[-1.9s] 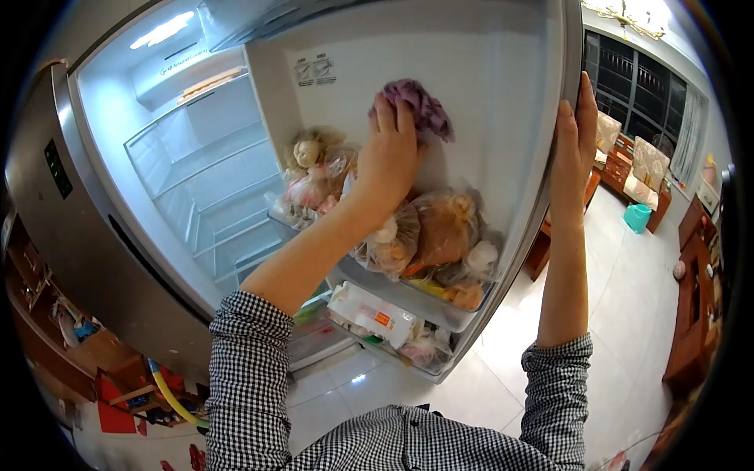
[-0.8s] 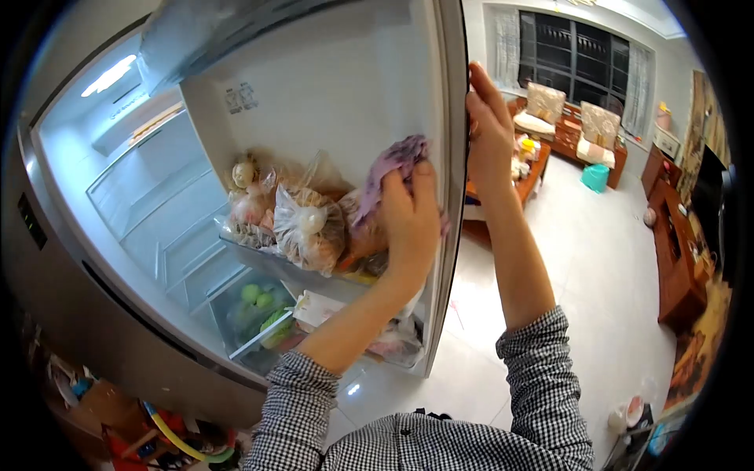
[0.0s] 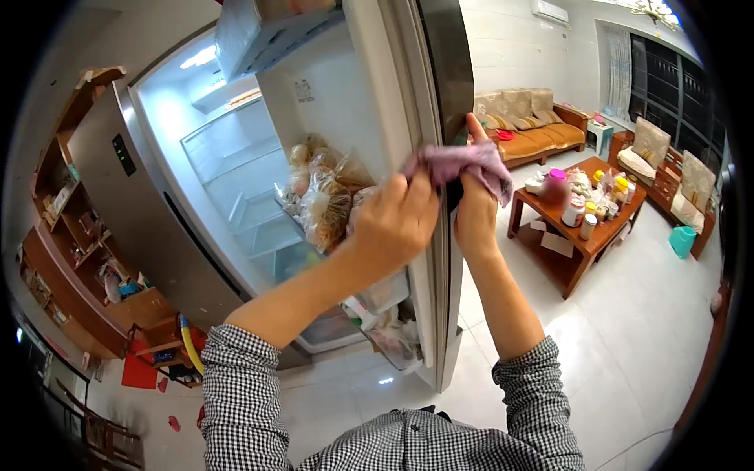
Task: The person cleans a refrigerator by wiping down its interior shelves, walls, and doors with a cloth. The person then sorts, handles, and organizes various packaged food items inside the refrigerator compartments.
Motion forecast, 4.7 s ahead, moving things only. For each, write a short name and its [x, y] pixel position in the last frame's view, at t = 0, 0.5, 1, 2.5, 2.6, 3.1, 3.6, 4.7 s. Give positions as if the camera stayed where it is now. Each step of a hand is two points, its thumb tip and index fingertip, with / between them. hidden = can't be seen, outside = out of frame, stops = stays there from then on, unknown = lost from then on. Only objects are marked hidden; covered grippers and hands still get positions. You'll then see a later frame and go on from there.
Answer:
purple cleaning cloth: [463, 165] outside [435, 251] [459, 277] [457, 254] [462, 237] [461, 288] [440, 325]
refrigerator door: [377, 194] [376, 177] [373, 194] [379, 195] [378, 196] [386, 200] [384, 207] [404, 216]
left hand: [422, 199]/[420, 196] outside [425, 259]/[421, 252] [406, 272]/[399, 259] [403, 270]/[398, 256] [398, 233]/[404, 202] [366, 314]/[365, 308] [427, 335]/[431, 330]
right hand: [459, 157]/[467, 120] [430, 190]/[450, 135] [462, 168]/[460, 123] [449, 289]/[449, 276] [453, 264]/[452, 247] [456, 246]/[458, 229] [457, 295]/[456, 283] [452, 319]/[454, 305]

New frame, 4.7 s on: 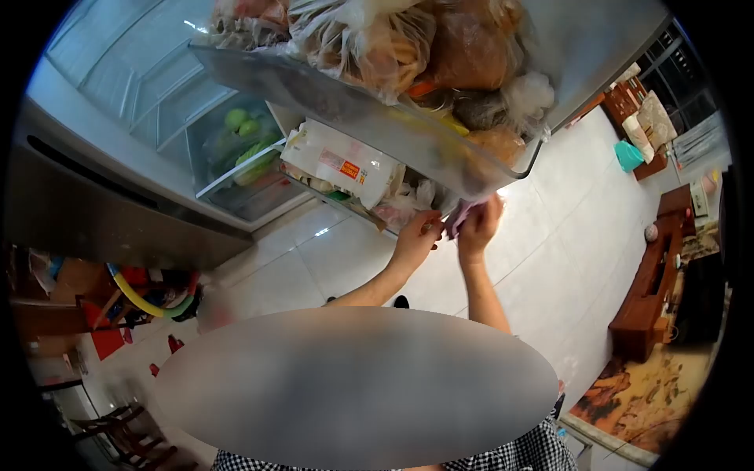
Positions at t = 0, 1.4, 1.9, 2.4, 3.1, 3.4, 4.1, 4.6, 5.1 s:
purple cleaning cloth: [464, 213] hidden [451, 209] [454, 209] [462, 233] [404, 218] outside outside [211, 19]
refrigerator door: [454, 59] [439, 70] [441, 24] [439, 1] outside outside outside outside outside
knotted clear bag of brown dried slices: [368, 41] [368, 41] [368, 41] [368, 41] [368, 41] [368, 41] outside outside outside
left hand: [441, 222]/[439, 214] [487, 168]/[476, 157] [459, 213]/[450, 192] [471, 213]/[468, 200] [464, 244]/[473, 229] [431, 218]/[423, 209] outside outside [217, 29]/[207, 10]
right hand: [477, 206]/[484, 189] [509, 165]/[505, 149] [522, 167]/[533, 143] [521, 166]/[534, 137] [528, 183]/[554, 159] [566, 206]/[577, 200] [465, 35]/outside [433, 11]/outside outside

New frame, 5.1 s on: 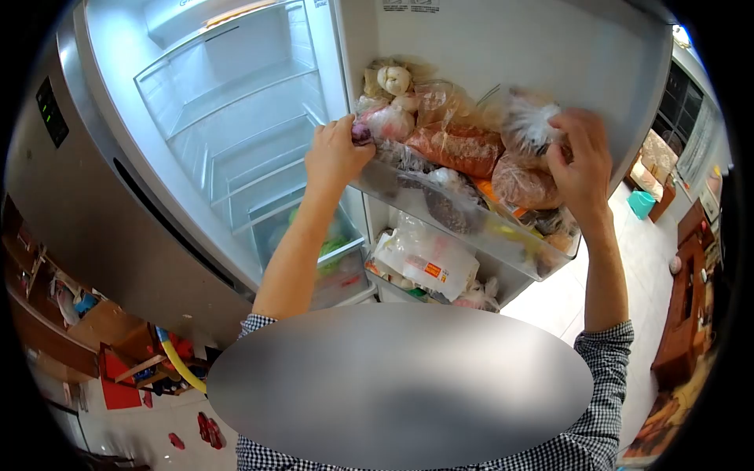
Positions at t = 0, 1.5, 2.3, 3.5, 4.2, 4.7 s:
purple cleaning cloth: [360, 133] [360, 117] [382, 79] [343, 77] [303, 109] [338, 135]
refrigerator door: [495, 124] [467, 142] [454, 125] stops
knotted clear bag of brown dried slices: [530, 139] [522, 148] [486, 161] [497, 169] stops
zip bag of soybeans: [395, 155] [384, 153] [402, 131] [376, 124] [400, 124] [391, 125]
left hand: [367, 144]/[355, 123] [365, 125]/[361, 111] [390, 82]/[378, 70] [353, 78]/[342, 63] [307, 102]/[304, 97] [340, 135]/[341, 128]
right hand: [564, 142]/[560, 122] [550, 133]/[554, 108] [505, 155]/[497, 130] [364, 107]/[379, 71] [396, 107]/[407, 88] [382, 101]/[391, 88]

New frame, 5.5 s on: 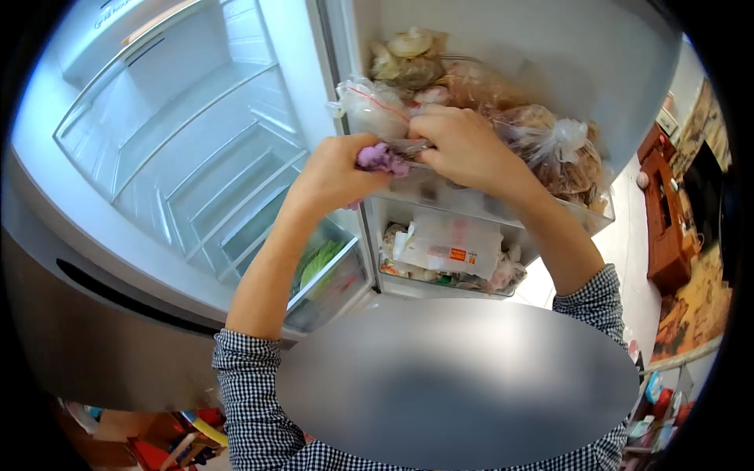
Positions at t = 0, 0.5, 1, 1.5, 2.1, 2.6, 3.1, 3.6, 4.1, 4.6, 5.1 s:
purple cleaning cloth: [379, 161] [403, 148] [362, 241] [409, 236] [429, 243] [414, 277] [395, 263] [391, 277] [390, 277] [401, 266] [411, 257]
zip bag of soybeans: [389, 127] [414, 138] [401, 152] stops
clear bag of pale nuts: hidden hidden hidden hidden [392, 231] [384, 249] [403, 225] [414, 223] [409, 226] [390, 243] [394, 241]
left hand: [385, 176]/[386, 161] [388, 148]/[397, 126] [365, 232]/[361, 218] [423, 236]/[413, 226] [434, 244]/[421, 231] [424, 271]/[408, 258] [398, 271]/[382, 254] [412, 270]/[409, 265] [411, 269]/[406, 264] [404, 271]/[391, 258] [400, 264]/[394, 242]
right hand: [426, 153]/[419, 133] [445, 249]/[442, 231] [479, 248]/[497, 228] [484, 240]/[493, 231] [475, 246]/[489, 221] [391, 256]/[385, 237] [413, 226]/[406, 213] [428, 224]/[423, 209] [420, 228]/[413, 212] [396, 239]/[395, 234] [469, 267]/[466, 254]

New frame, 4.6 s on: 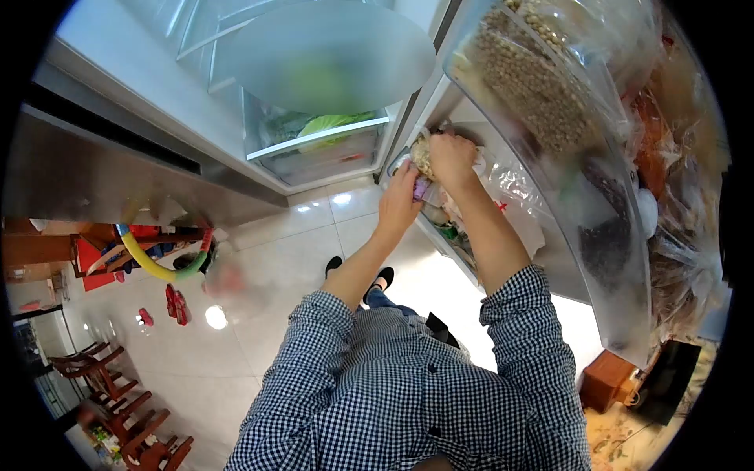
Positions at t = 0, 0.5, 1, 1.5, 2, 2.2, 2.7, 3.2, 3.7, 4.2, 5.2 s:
purple cleaning cloth: [421, 187] [439, 187] [461, 188] [461, 191] [428, 199] [382, 180] [275, 110] [315, 85] [306, 97] [468, 251] hidden
white food package with red label: [512, 206] [512, 206] [501, 225] [498, 220] [502, 243] [481, 234] [325, 111] [352, 94] [350, 83] stops
left hand: [419, 194]/[416, 171] [421, 184]/[431, 155] [479, 205]/[470, 162] [488, 206]/[480, 156] [453, 211]/[444, 182] [412, 199]/[401, 173] [290, 108]/[282, 99] [325, 87]/[318, 74] [322, 97]/[305, 87] [469, 254]/[484, 227] [470, 220]/[470, 211]
right hand: [437, 154]/[439, 148] [495, 257]/[505, 242] [504, 242]/[519, 230] [516, 236]/[524, 229] [523, 263]/[535, 249] [495, 264]/[514, 248] [362, 134]/[367, 123] [367, 117]/[378, 108] [434, 235]/[436, 226] [494, 273]/[521, 267] [497, 261]/[502, 257]

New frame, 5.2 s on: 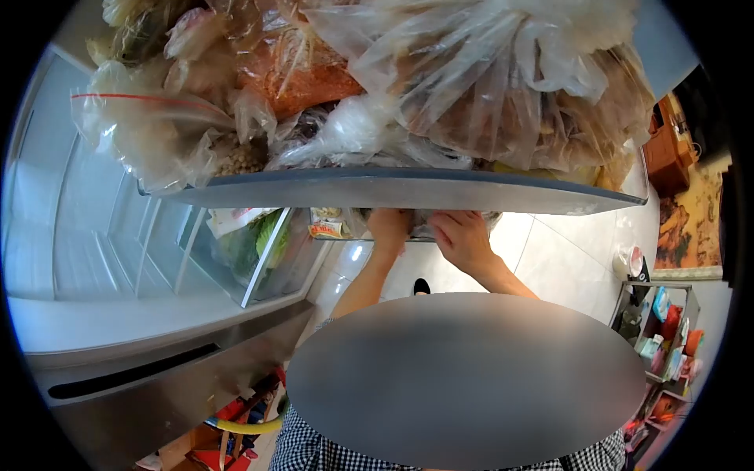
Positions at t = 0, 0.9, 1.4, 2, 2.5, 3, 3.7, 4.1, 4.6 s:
purple cleaning cloth: hidden [385, 276] [360, 308] [336, 328] [348, 334] [349, 334] [336, 326] [329, 325] [347, 322]
small knotted bag of seeds: hidden [374, 239] [361, 271] [350, 299] [351, 309] [360, 305] [343, 286] [345, 292] [344, 277]
left hand: [404, 208]/[397, 201] [353, 241]/[374, 228] [331, 277]/[337, 250] [354, 314]/[335, 288] [340, 308]/[344, 293] [335, 299]/[348, 285] [324, 302]/[323, 278] [321, 300]/[321, 277] [344, 301]/[348, 291]
right hand: [439, 227]/[438, 221] [388, 257]/[390, 229] [377, 280]/[381, 258] [364, 295]/[367, 285] [356, 320]/[343, 294] [368, 316]/[340, 279] [361, 280]/[363, 266] [354, 277]/[351, 259] [355, 271]/[359, 254]

